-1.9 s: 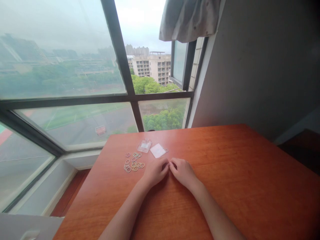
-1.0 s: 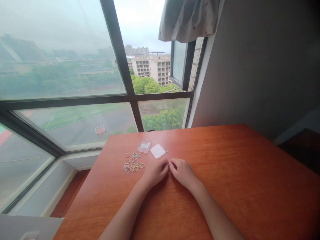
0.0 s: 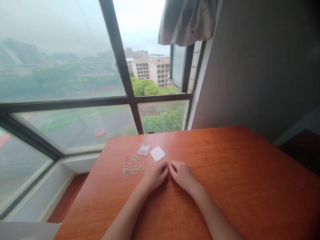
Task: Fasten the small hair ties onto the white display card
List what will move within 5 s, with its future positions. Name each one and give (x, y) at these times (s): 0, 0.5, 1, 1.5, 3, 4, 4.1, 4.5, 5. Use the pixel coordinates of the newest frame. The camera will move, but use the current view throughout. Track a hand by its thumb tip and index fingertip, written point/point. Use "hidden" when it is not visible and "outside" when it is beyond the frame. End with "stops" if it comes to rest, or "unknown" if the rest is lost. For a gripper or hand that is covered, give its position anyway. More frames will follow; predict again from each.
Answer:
pile of small hair ties: (133, 166) (133, 166) (133, 166) (133, 166) (136, 167) (157, 175) stops
small clear plastic box: (144, 149) (144, 149) (144, 149) (144, 149) (144, 149) (145, 150) (145, 150) (152, 154) (152, 154)
white display card in clear cover: (158, 153) (158, 153) (158, 153) (158, 153) (158, 153) (158, 153) (158, 153) (165, 153) (181, 150)
left hand: (167, 168)/(167, 172) (167, 168)/(167, 172) (167, 168)/(167, 172) (167, 168)/(166, 172) (138, 156)/(137, 158) (143, 157)/(143, 153) (146, 158)/(147, 156) (154, 161)/(156, 161) (153, 160)/(154, 160)
right hand: (171, 167)/(171, 171) (171, 167)/(171, 172) (171, 166)/(171, 172) (171, 167)/(171, 171) (171, 166)/(171, 171) (171, 166)/(169, 168) (172, 165)/(169, 166) (171, 164)/(167, 159) (180, 155)/(179, 157)

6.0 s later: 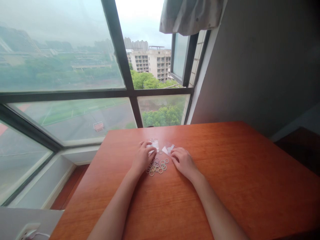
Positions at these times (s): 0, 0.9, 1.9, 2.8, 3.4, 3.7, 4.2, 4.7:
pile of small hair ties: (157, 167) (157, 167) (170, 175) (168, 176) stops
small clear plastic box: (154, 146) (160, 150) stops
white display card in clear cover: (168, 149) (174, 148) (174, 148) (174, 148) (174, 148) (174, 149) (174, 149) (177, 152)
left hand: (155, 151)/(156, 152) (150, 162)/(147, 158) (161, 165)/(163, 162) (164, 177)/(165, 166) (162, 171)/(165, 169) (158, 159)/(161, 153) (158, 159)/(160, 158) (159, 159)/(161, 158)
right hand: (173, 157)/(171, 159) (167, 162)/(165, 161) (175, 163)/(174, 165) (173, 189)/(174, 184) (172, 169)/(169, 170) (175, 159)/(172, 154) (172, 161)/(169, 160) (173, 161)/(170, 159)

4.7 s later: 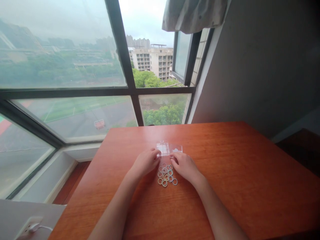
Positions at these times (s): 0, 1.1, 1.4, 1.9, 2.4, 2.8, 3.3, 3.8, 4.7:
left hand: (159, 157)/(161, 157) (159, 156)/(160, 158) (158, 156)/(160, 157) (158, 159)/(158, 158) (163, 172)/(165, 169) (162, 170)/(164, 168) (161, 169)/(164, 169) (158, 169)/(161, 169) (159, 162)/(161, 163)
right hand: (173, 160)/(170, 158) (177, 157)/(173, 158) (176, 157)/(173, 158) (175, 171)/(172, 169) (174, 177)/(171, 174) (173, 167)/(170, 167) (174, 168)/(171, 169) (174, 167)/(172, 168) (173, 165)/(173, 167)

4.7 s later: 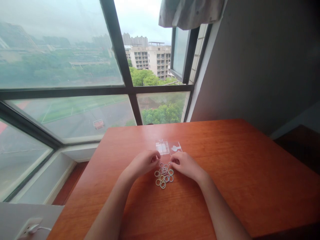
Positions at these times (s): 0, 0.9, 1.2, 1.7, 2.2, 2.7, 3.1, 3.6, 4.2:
left hand: (158, 161)/(159, 162) (154, 146)/(155, 146) (155, 145)/(155, 144) (153, 146)/(154, 144) (155, 148)/(157, 145) (155, 149)/(157, 145) (155, 149)/(158, 146) (166, 157)/(168, 158) (156, 147)/(157, 148)
right hand: (172, 164)/(172, 166) (172, 159)/(171, 161) (172, 161)/(171, 163) (170, 165)/(170, 165) (169, 166)/(169, 166) (170, 165)/(170, 165) (171, 165)/(170, 166) (170, 157)/(171, 159) (172, 157)/(171, 158)

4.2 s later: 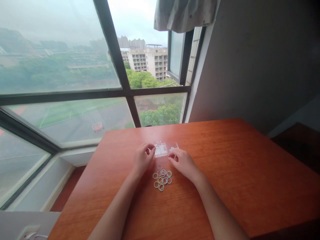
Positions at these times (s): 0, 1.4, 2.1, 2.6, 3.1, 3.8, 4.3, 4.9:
left hand: (154, 149)/(155, 150) (153, 150)/(154, 149) (161, 154)/(163, 154) (165, 159)/(166, 160) (152, 148)/(152, 149) stops
right hand: (171, 159)/(169, 160) (170, 174)/(170, 173) (169, 159)/(170, 161) (170, 157)/(170, 159) (172, 162)/(170, 164) (171, 172)/(172, 171) (171, 172)/(171, 172) (170, 167)/(169, 168)

